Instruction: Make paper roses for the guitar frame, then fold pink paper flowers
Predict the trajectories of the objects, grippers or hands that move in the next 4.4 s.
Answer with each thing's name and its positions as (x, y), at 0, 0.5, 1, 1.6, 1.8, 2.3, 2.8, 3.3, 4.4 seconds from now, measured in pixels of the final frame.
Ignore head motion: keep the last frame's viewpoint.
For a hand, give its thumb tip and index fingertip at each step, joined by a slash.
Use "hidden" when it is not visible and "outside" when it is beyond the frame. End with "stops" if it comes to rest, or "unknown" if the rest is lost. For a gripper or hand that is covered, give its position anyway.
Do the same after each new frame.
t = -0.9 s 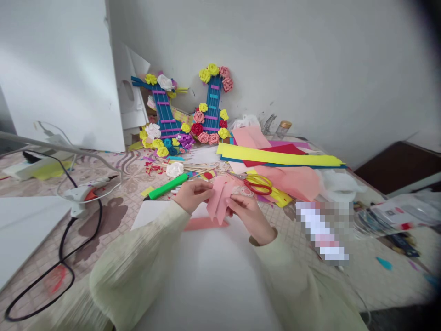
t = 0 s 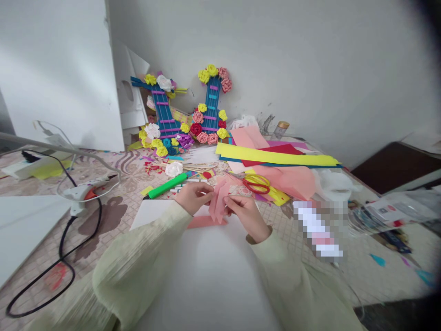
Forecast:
folded pink paper piece: (222, 200) (223, 196) (222, 197) (220, 200) (220, 201) (221, 202) (223, 202) (232, 195) (232, 194)
left hand: (217, 195)/(215, 196) (214, 190)/(212, 190) (214, 191)/(213, 191) (216, 197)/(217, 198) (216, 197)/(217, 198) (218, 199)/(218, 198) (221, 199)/(219, 198) (229, 202)/(225, 204) (227, 203)/(224, 191)
right hand: (226, 198)/(223, 209) (229, 196)/(227, 208) (227, 196)/(227, 210) (226, 198)/(227, 210) (224, 199)/(224, 210) (223, 200)/(222, 207) (223, 200)/(221, 203) (233, 193)/(230, 197) (236, 193)/(235, 198)

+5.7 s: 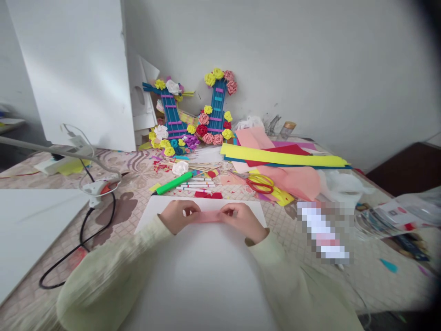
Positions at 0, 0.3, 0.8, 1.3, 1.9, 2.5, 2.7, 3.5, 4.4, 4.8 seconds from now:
folded pink paper piece: (209, 216) (208, 216) (208, 218) (208, 220) (209, 215) (206, 215) (206, 216) (209, 218) (216, 207) (215, 203)
left hand: (198, 215)/(200, 217) (198, 214)/(199, 211) (197, 218)/(199, 212) (193, 224)/(198, 222) (196, 219)/(203, 215) (200, 218)/(206, 214) (200, 219)/(205, 215) (201, 223)/(206, 217) (209, 211)/(205, 213) (208, 209)/(204, 211)
right hand: (220, 215)/(218, 217) (221, 216)/(218, 219) (221, 217)/(219, 218) (221, 220)/(217, 218) (221, 217)/(215, 215) (215, 218)/(208, 210) (215, 218)/(209, 208) (218, 220)/(211, 219) (248, 193)/(244, 192) (247, 187)/(249, 192)

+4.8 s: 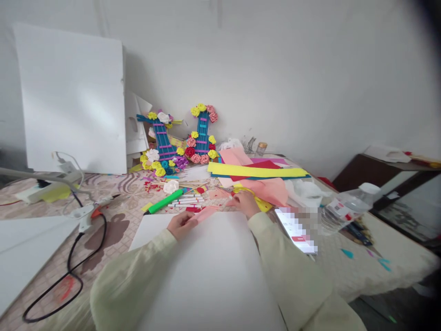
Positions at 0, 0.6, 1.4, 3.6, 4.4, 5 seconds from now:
folded pink paper piece: (205, 214) (213, 217) (209, 228) (199, 198) (204, 194) (205, 195)
white spool of thread: hidden (208, 200) (204, 218) (216, 208) (208, 215) (206, 213)
left hand: (199, 220)/(196, 223) (204, 222)/(205, 223) (199, 231)/(200, 234) (197, 199)/(191, 203) (209, 195)/(201, 198) (212, 193)/(204, 197)
right hand: (232, 199)/(234, 203) (216, 197)/(217, 207) (215, 216)/(210, 213) (205, 212)/(206, 213) (209, 199)/(209, 202) (210, 198)/(209, 200)

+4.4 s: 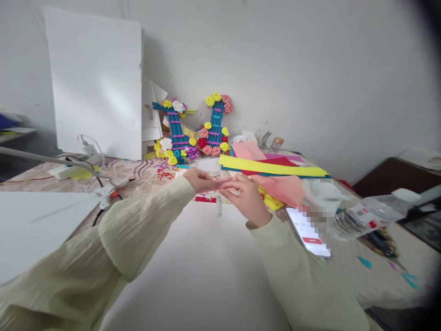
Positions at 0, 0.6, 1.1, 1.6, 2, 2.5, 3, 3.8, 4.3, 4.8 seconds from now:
folded pink paper piece: (216, 185) (217, 185) (219, 185) (219, 186) (220, 187) (220, 188) (221, 185) (220, 193) (217, 194) (215, 194)
white spool of thread: (219, 205) (217, 204) (221, 203) (221, 202) (223, 205) (222, 206) (222, 201) (222, 209) (229, 210) (231, 195)
left hand: (221, 186)/(212, 188) (225, 185)/(216, 188) (226, 185)/(217, 188) (226, 186)/(218, 189) (225, 187)/(219, 188) (225, 189)/(220, 190) (217, 187)/(214, 185) (223, 194)/(220, 193) (223, 193)/(217, 192) (220, 193)/(214, 195)
right hand: (221, 190)/(221, 192) (222, 189)/(221, 190) (224, 187)/(222, 188) (224, 187)/(222, 188) (224, 188)/(223, 190) (223, 190)/(226, 187) (236, 184)/(230, 182) (222, 193)/(220, 193) (224, 201)/(219, 198) (226, 202)/(226, 204)

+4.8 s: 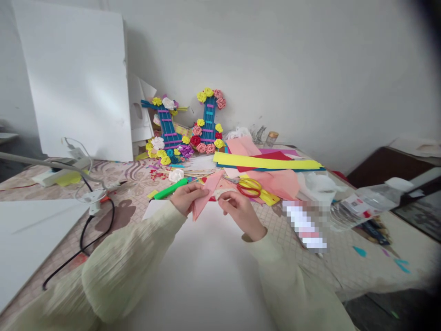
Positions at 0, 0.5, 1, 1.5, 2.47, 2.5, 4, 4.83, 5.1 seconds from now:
folded pink paper piece: (207, 193) (205, 196) (211, 202) (216, 205) (219, 204) (219, 204) (209, 202) (211, 212) (212, 212)
white spool of thread: (225, 193) (225, 193) (229, 201) (232, 205) hidden hidden (239, 202) (237, 209) (237, 209)
left hand: (212, 192)/(207, 195) (208, 194)/(205, 197) (212, 201)/(210, 203) (218, 207)/(216, 206) (220, 205)/(217, 203) (220, 205)/(218, 202) (214, 200)/(211, 202) (216, 208)/(215, 213) (216, 208)/(218, 212)
right hand: (219, 201)/(220, 203) (220, 204)/(217, 206) (216, 206)/(219, 210) (217, 209)/(219, 210) (222, 204)/(222, 202) (222, 203)/(223, 201) (227, 202)/(233, 201) (223, 209)/(228, 207) (224, 210)/(230, 205)

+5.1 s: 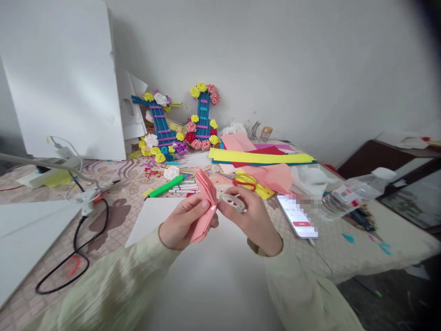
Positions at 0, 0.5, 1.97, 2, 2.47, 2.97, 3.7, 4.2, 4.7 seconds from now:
folded pink paper piece: (207, 206) (211, 208) (217, 194) (217, 194) (215, 189) (215, 189) (210, 188) (199, 188) (195, 193)
white spool of thread: (232, 202) (234, 204) (233, 201) (233, 202) (226, 198) (225, 199) (200, 204) (193, 207) (192, 212)
left hand: (211, 202)/(213, 206) (215, 205)/(217, 207) (215, 197)/(218, 200) (214, 197)/(218, 200) (210, 193)/(212, 197) (216, 195)/(214, 201) (208, 193)/(203, 195) (196, 192)/(193, 196) (195, 195)/(192, 201)
right hand: (219, 204)/(225, 199) (220, 205)/(224, 201) (219, 201)/(220, 198) (219, 201)/(220, 198) (217, 205)/(226, 216) (217, 206)/(230, 217) (233, 183)/(235, 190) (240, 180)/(242, 179) (241, 178)/(244, 172)

